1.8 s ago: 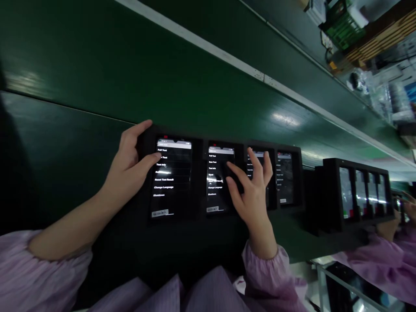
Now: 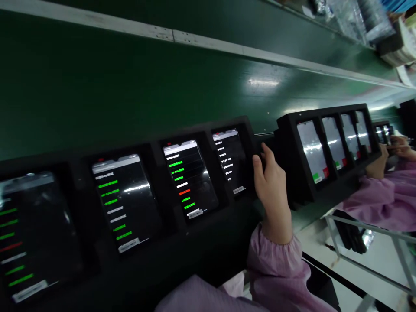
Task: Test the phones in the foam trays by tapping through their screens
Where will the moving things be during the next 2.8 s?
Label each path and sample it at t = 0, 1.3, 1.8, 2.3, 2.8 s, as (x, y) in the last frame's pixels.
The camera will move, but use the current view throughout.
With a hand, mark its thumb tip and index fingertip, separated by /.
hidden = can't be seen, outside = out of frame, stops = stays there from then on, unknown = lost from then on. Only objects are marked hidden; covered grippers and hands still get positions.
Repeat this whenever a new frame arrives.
black foam tray holding four phones: (155, 195) hidden hidden (157, 192) (139, 195)
right hand: (258, 153)/(261, 142) (243, 167)/(230, 167) (245, 165)/(232, 166) (189, 202)/(175, 196) (113, 232)/(107, 236)

